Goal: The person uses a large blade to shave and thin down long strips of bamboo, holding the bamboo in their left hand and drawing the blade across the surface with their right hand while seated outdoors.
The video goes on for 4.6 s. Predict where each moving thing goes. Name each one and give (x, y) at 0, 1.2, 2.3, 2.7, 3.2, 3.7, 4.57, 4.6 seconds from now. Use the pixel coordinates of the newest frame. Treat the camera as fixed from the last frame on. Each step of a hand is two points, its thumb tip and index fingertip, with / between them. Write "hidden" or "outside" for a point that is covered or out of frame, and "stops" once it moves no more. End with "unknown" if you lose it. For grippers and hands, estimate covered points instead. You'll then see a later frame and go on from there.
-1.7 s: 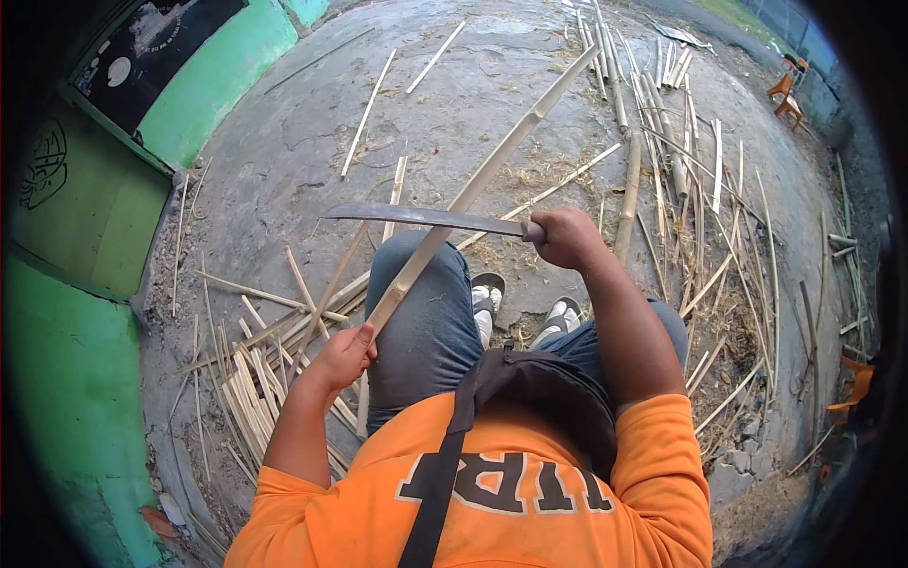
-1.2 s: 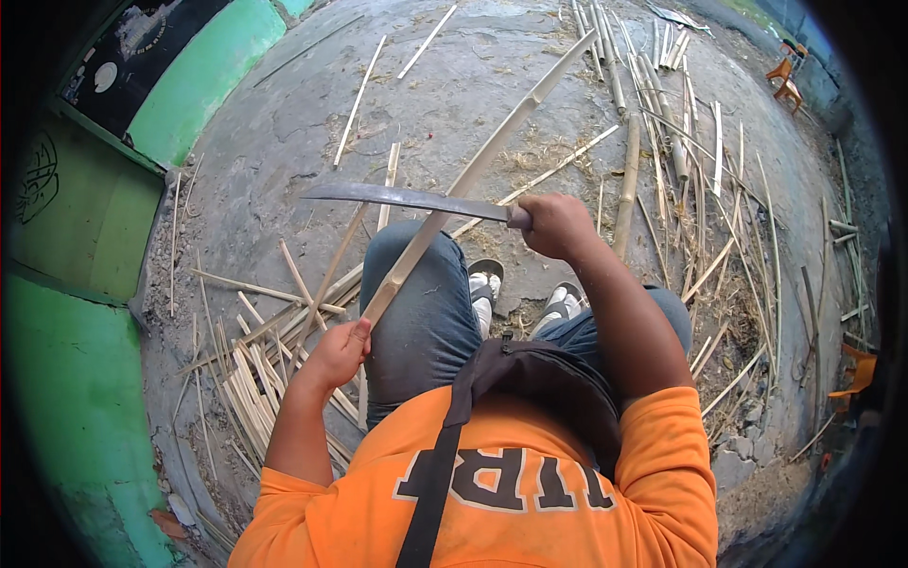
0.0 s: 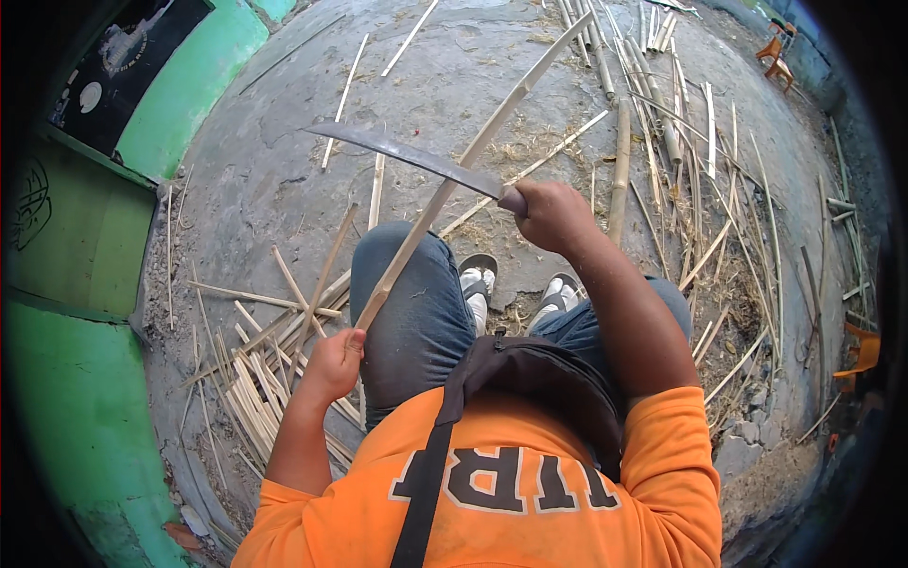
machete: (423, 158) (485, 108) (486, 77) (555, 71) (559, 71) (654, 61) (714, 355) (713, 355)
pale bamboo strip: (468, 159) (474, 157) (418, 160) (266, 193) (262, 405) (275, 341) stops
left hand: (365, 328)/(360, 348) (367, 330)/(358, 346) (345, 323)/(346, 332) (280, 358)/(285, 371) (297, 455)/(300, 466) (333, 446)/(308, 450) (334, 389)/(336, 393) (333, 387)/(335, 391)
right hand: (522, 210)/(521, 203) (558, 183)/(559, 179) (558, 165)/(564, 162) (574, 156)/(581, 152) (575, 159)/(585, 164) (649, 164)/(659, 177) (685, 377)/(684, 388) (689, 374)/(688, 386)

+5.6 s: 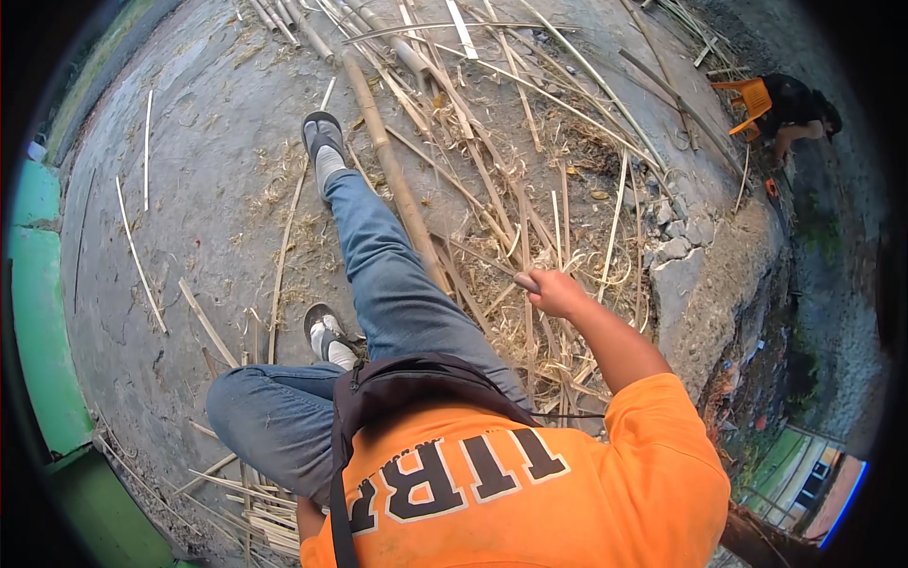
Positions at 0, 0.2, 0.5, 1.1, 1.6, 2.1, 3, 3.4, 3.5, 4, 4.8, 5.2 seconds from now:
machete: (490, 261) (516, 258) (611, 255) (597, 271) (595, 274) (604, 279) (605, 275) (601, 277) (604, 278) (598, 274) (620, 222) (583, 233)
long thin bamboo strip: (614, 227) (614, 227) (614, 227) (614, 227) (614, 227) (614, 227) (614, 227) (616, 266) (618, 266) (612, 272) (655, 219) (610, 196)
left hand: (305, 460)/(309, 460) (301, 454)/(305, 454) (296, 449)/(300, 449) (292, 461)/(294, 459) (303, 455)/(306, 453) (309, 452)/(312, 451) (307, 447)/(309, 446) (301, 438)/(304, 436) (299, 436)/(302, 434) (256, 444)/(260, 439) (597, 161)/(561, 110) (606, 143)/(618, 146)
right hand: (534, 290)/(538, 278) (545, 302)/(551, 291) (593, 295)/(603, 295) (558, 310)/(573, 309) (558, 316)/(575, 311) (579, 319)/(591, 319) (575, 321)/(589, 318) (572, 327)/(586, 322) (573, 327)/(585, 323) (568, 331)/(581, 324) (609, 323)/(616, 313) (593, 340)/(601, 336)

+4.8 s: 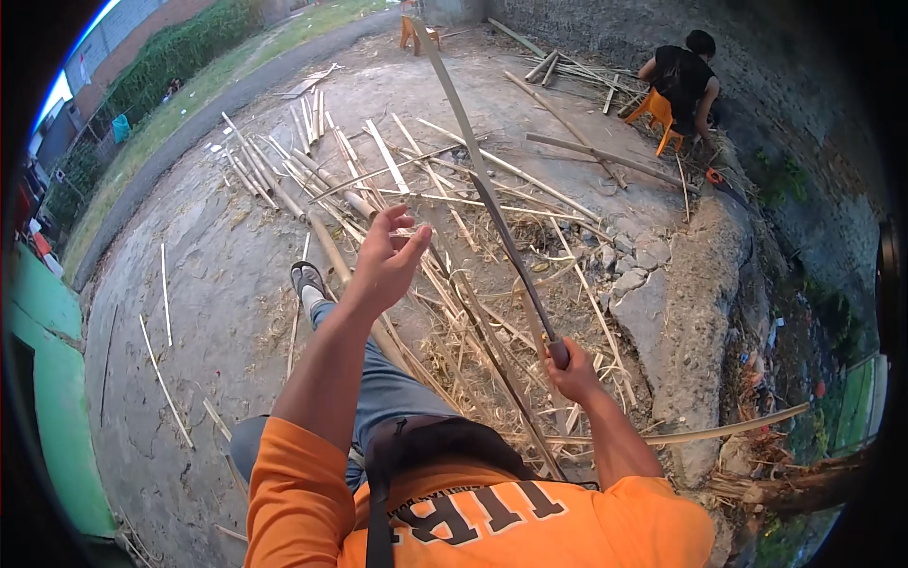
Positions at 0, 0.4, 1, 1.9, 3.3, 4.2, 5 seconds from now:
machete: (522, 273) (491, 293) (488, 300) (539, 285) (148, 341) (212, 420) (368, 359)
long thin bamboo strip: (508, 248) (457, 247) (421, 248) (77, 307) (149, 489) (207, 445) (202, 462)
left hand: (428, 229)/(408, 209) (439, 215)/(459, 214) (403, 217)/(421, 219) (83, 271)/(83, 272) (219, 528)/(219, 521) (236, 494)/(247, 504) (229, 500)/(247, 505)
right hand: (549, 359)/(554, 349) (535, 377)/(542, 371) (542, 378)/(540, 362) (608, 362)/(607, 350) (240, 400)/(244, 384) (263, 412)/(276, 389) (453, 434)/(450, 410)

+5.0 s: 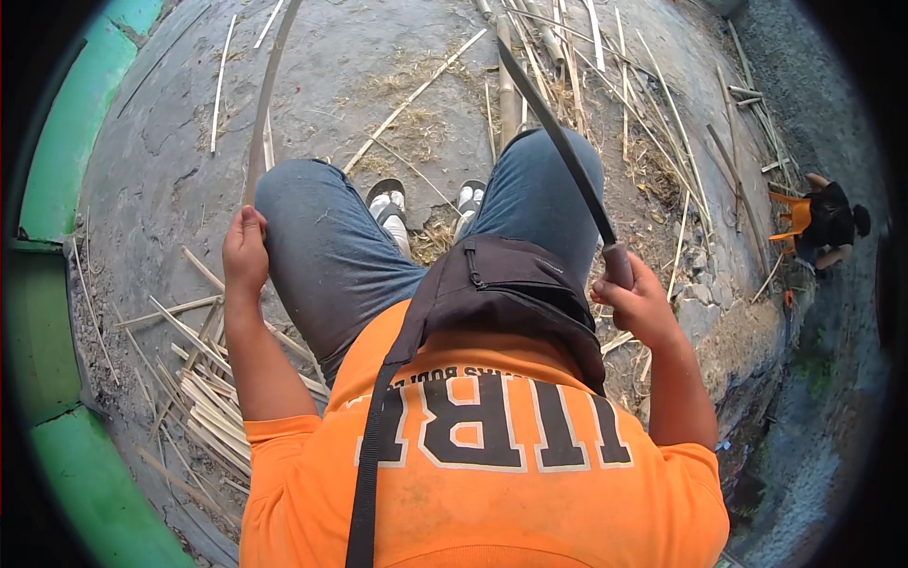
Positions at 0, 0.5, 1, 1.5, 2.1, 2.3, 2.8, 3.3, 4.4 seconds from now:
machete: (570, 156) (591, 134) (374, 108) (287, 151) (305, 128) (299, 123) (300, 114) (294, 111) (339, 54)
long thin bamboo strip: (260, 135) (264, 124) (279, 135) (290, 158) (303, 173) stops
left hand: (248, 205)/(264, 223) (252, 206)/(268, 223) (257, 220)/(267, 240) (264, 225)/(267, 245) (275, 244)/(278, 266) (272, 250)/(267, 271) (272, 257)/(278, 280) (269, 252)/(277, 281) (277, 251)/(279, 280)
right hand: (598, 282)/(599, 260) (573, 284)/(585, 274) (504, 168)/(512, 150) (400, 130)/(398, 121) (407, 123)/(409, 115) (406, 121)/(406, 115) (387, 134)/(405, 116) (379, 128)/(405, 117) (407, 90)/(428, 87)

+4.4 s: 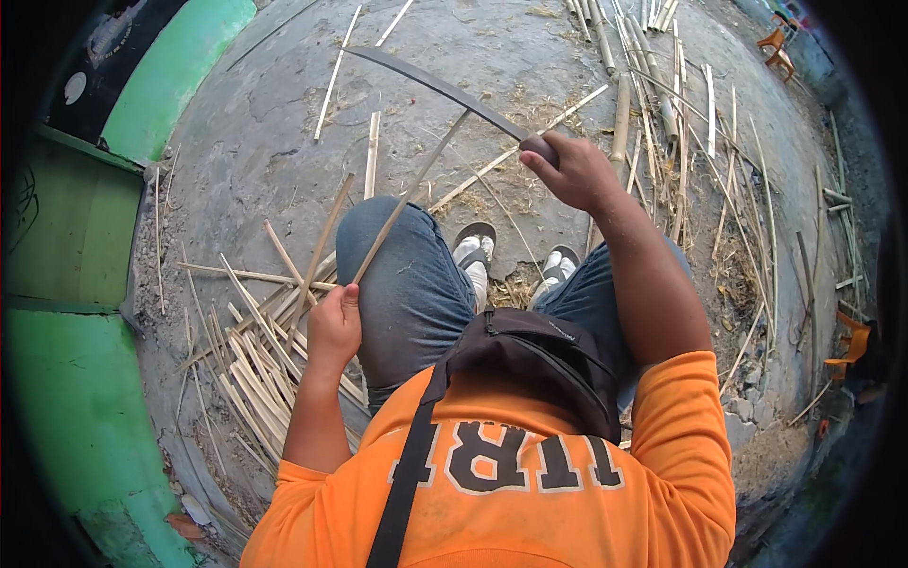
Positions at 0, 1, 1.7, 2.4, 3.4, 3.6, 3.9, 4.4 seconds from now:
machete: (457, 97) (410, 134) (404, 149) (419, 140) (422, 150) (413, 136) (396, 182) (390, 180)
long thin bamboo strip: (397, 213) (392, 197) (386, 193) (388, 199) (380, 215) (388, 198) (363, 184) (396, 212)
left hand: (356, 281)/(351, 303) (358, 286)/(350, 294) (364, 283)/(358, 247) (362, 281)/(360, 248) (341, 333)/(321, 322) (358, 311)/(350, 318) (341, 296)/(337, 311) (364, 294)/(357, 310)
right hand: (519, 156)/(541, 154) (501, 178)/(530, 169) (490, 184)/(515, 173) (494, 177)/(520, 168) (494, 180)/(522, 172) (497, 177)/(525, 170) (482, 206)/(506, 190) (480, 204)/(508, 191)

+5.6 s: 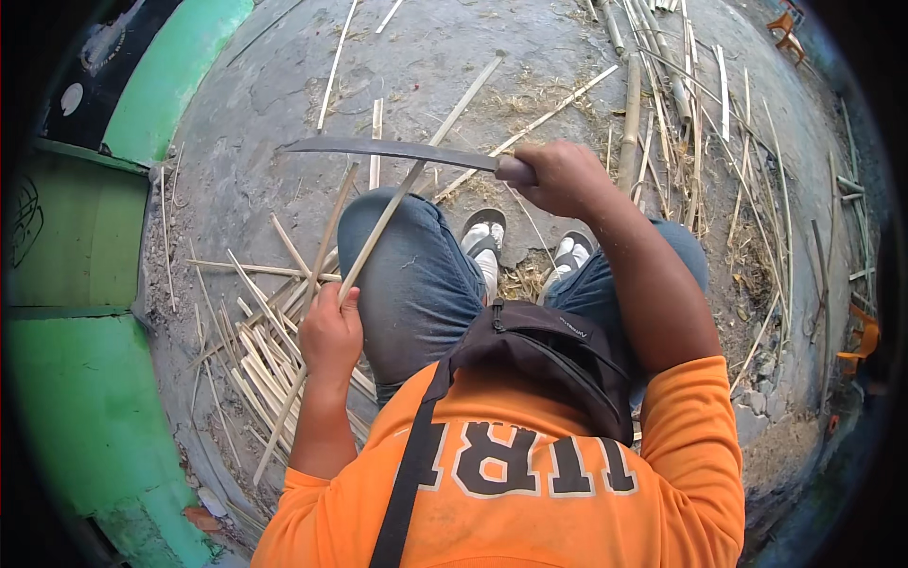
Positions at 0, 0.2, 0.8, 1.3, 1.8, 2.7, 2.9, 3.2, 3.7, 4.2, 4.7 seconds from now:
machete: (411, 151) (401, 155) (404, 136) (392, 168) (395, 148) (457, 89) (387, 171) (414, 128) (430, 108) (406, 160) (397, 151)
left hand: (356, 283)/(345, 293) (355, 276)/(350, 292) (356, 272)/(351, 293) (354, 270)/(349, 295) (354, 270)/(348, 293) (356, 270)/(348, 291) (356, 271)/(351, 292) (353, 269)/(351, 288) (346, 264)/(352, 285) (353, 265)/(353, 289) (356, 267)/(352, 289)
right hand: (524, 179)/(525, 167) (516, 182)/(517, 170) (514, 179)/(506, 168) (512, 179)/(507, 172) (514, 177)/(512, 170) (544, 151)/(537, 144) (515, 184)/(506, 175) (529, 166)/(517, 155) (534, 161)/(529, 152) (532, 180)/(527, 173) (520, 178)/(516, 171)

